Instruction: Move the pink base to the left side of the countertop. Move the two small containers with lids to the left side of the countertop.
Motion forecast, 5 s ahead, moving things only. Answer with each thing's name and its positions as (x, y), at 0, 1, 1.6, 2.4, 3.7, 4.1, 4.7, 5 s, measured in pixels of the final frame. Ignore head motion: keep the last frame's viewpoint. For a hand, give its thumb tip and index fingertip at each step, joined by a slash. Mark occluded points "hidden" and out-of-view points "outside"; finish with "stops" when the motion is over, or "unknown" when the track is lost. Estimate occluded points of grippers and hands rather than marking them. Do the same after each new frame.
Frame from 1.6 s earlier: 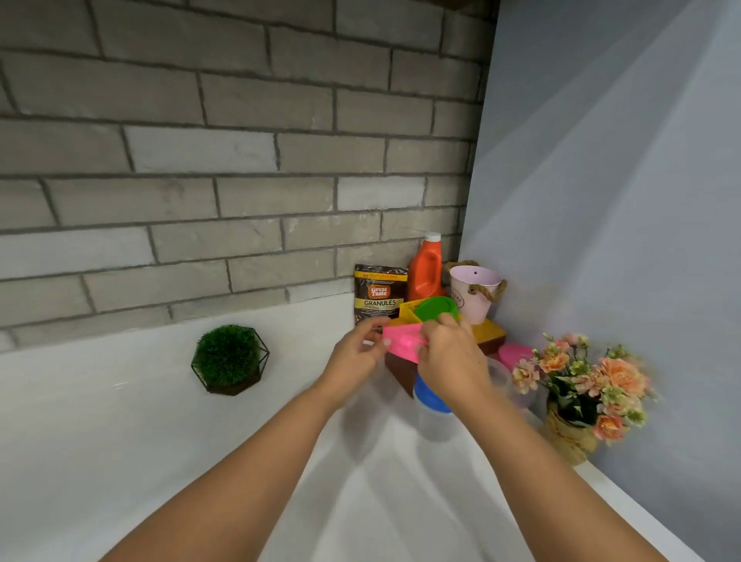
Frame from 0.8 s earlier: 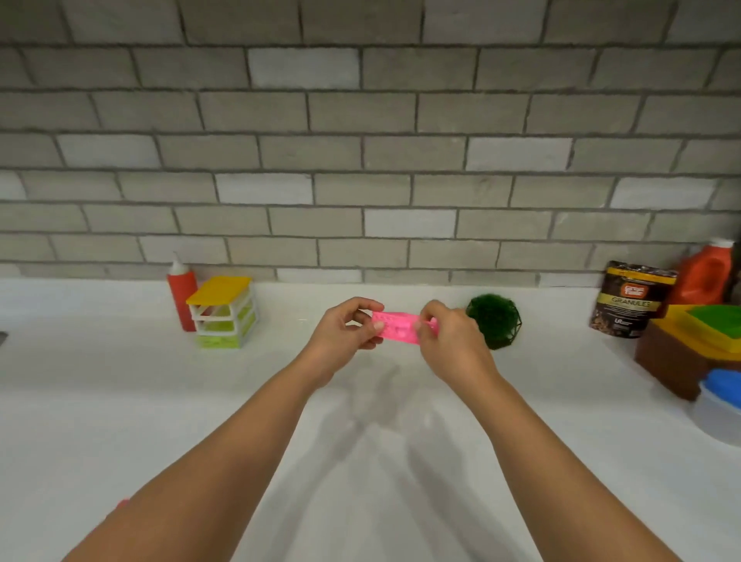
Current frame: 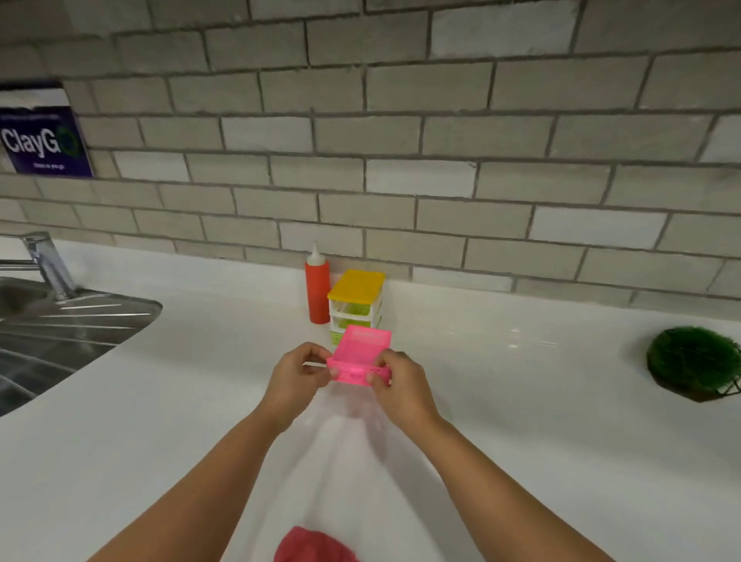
pink plastic mini drawer: (360, 353) (340, 336) (351, 324) stops
left hand: (336, 374)/(331, 365) (322, 344)/(317, 339) (332, 320)/(335, 315) (340, 325)/(336, 319) outside outside outside outside
right hand: (374, 372)/(373, 371) (354, 345)/(357, 334) (368, 328)/(375, 326) (389, 334)/(398, 332) outside outside outside outside

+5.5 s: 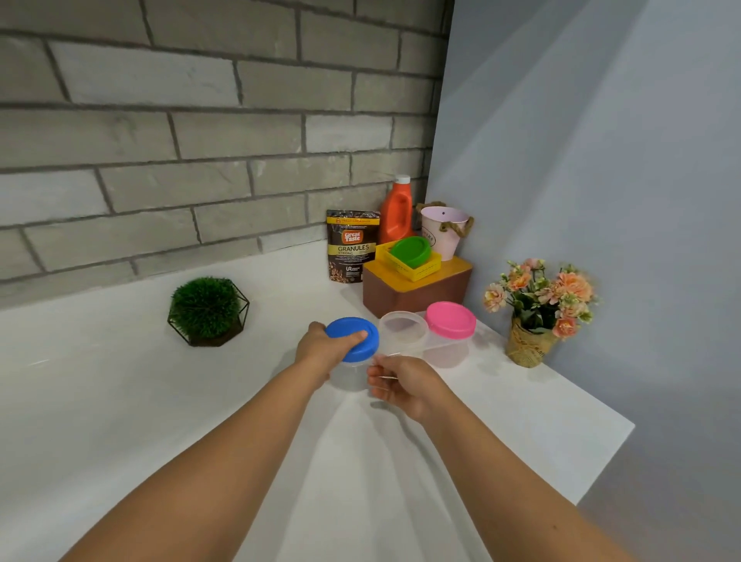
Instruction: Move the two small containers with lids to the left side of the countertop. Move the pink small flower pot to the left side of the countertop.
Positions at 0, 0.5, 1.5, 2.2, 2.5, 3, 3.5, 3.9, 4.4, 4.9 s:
set of clear containers with blue and pink lids: (402, 340) (399, 346) (32, 371) outside outside outside outside stops
left hand: (363, 328)/(330, 330) (346, 341)/(331, 344) outside outside outside outside outside (87, 289)/(76, 269) (300, 252)/(290, 241) (386, 233)/(383, 228)
right hand: (373, 359)/(372, 368) (469, 324)/(473, 322) (131, 313)/(156, 306) outside outside outside outside/(36, 295) (182, 266)/(202, 260) (368, 242)/(370, 241) (446, 218)/(454, 202)

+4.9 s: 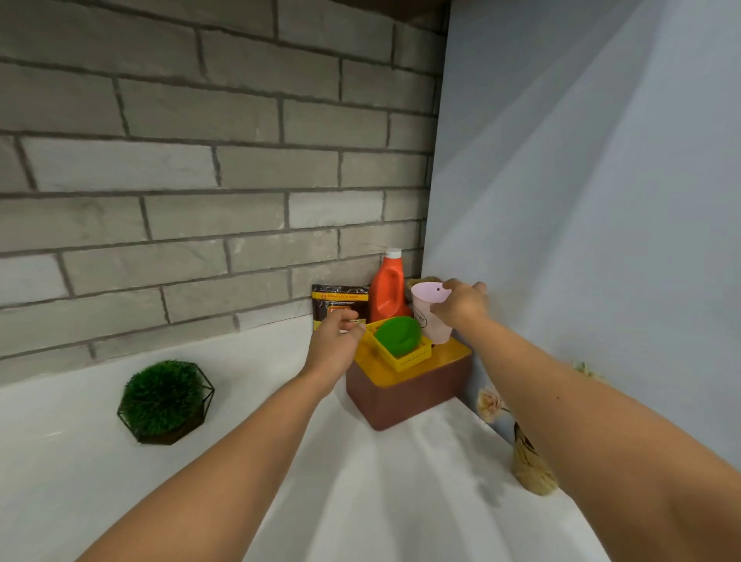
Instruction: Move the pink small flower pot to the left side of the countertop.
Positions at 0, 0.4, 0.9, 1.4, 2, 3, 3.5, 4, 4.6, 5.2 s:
small pink flower pot with rope handles: (433, 311) (433, 310) (421, 259) (229, 315) outside hidden hidden hidden hidden hidden
left hand: (360, 322)/(359, 314) (379, 319)/(377, 313) (360, 305)/(360, 300) (147, 290)/(192, 301) unknown
right hand: (435, 300)/(446, 281) (431, 301)/(445, 297) (423, 261)/(431, 253) (245, 302)/(253, 299) unknown

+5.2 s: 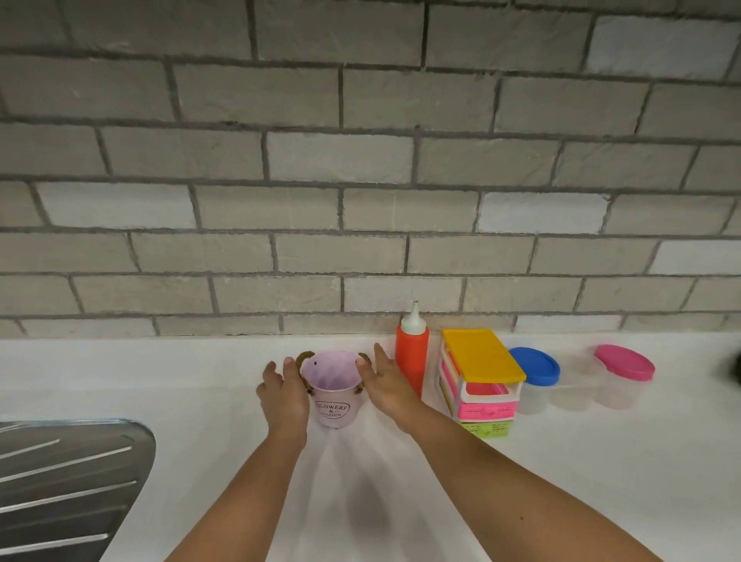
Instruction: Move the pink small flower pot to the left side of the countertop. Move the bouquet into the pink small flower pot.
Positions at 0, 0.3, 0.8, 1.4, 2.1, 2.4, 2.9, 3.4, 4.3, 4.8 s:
left hand: (283, 360)/(272, 361) (321, 337)/(322, 329) (522, 364)/(563, 411) outside outside outside outside outside outside outside
right hand: (360, 354)/(375, 340) (399, 341)/(388, 348) (624, 412)/(598, 424) outside outside outside outside outside outside outside

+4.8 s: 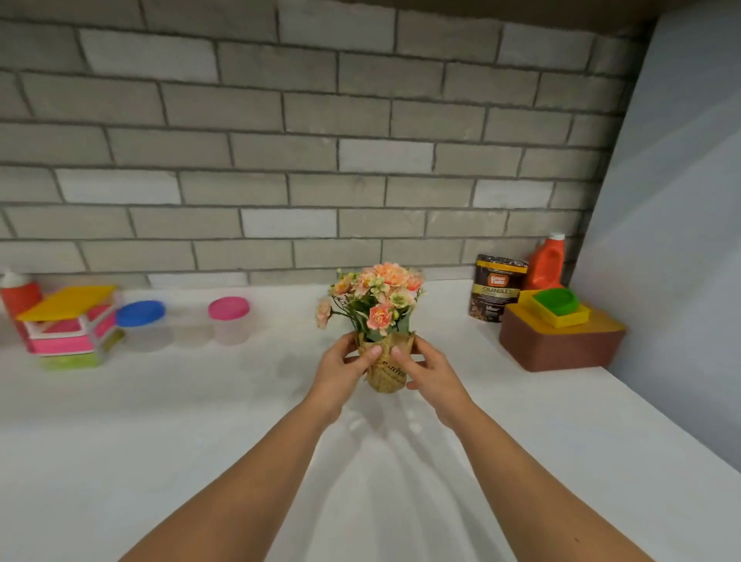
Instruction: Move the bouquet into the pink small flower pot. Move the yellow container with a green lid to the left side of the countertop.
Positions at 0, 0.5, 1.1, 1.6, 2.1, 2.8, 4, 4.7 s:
peach flower bouquet in paper wrap: (380, 322) (146, 341) outside outside outside outside outside outside
left hand: (380, 348)/(371, 333) (127, 376)/(132, 358) outside outside outside outside outside (128, 360)/(136, 373)
right hand: (392, 346)/(390, 337) (139, 372)/(152, 358) outside outside outside outside outside/(12, 314) (170, 378)/(190, 361)

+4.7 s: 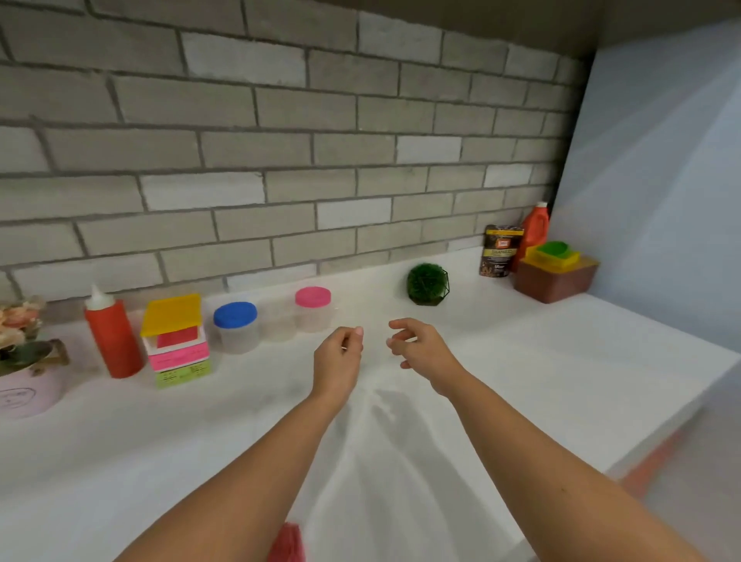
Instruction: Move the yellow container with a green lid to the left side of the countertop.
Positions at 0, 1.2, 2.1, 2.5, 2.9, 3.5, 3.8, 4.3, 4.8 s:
yellow plastic mini drawer: (553, 258) (553, 258) (564, 253) (557, 255) (557, 248) (501, 263) (463, 284) (372, 336) (307, 355)
round green lid: (555, 249) (555, 249) (567, 246) (562, 248) (561, 241) (504, 254) (464, 273) (370, 323) (306, 341)
left hand: (358, 329)/(364, 339) (533, 279)/(542, 292) (551, 254)/(546, 258) (544, 255)/(542, 258) (538, 254)/(537, 258) (476, 253)/(488, 259) (441, 267)/(455, 269) (345, 319)/(339, 315) (288, 347)/(271, 333)
right hand: (386, 338)/(386, 326) (571, 296)/(563, 295) (560, 261)/(581, 239) (554, 261)/(573, 241) (558, 255)/(576, 234) (522, 273)/(519, 244) (488, 295)/(475, 259) (395, 337)/(381, 308) (314, 349)/(310, 313)

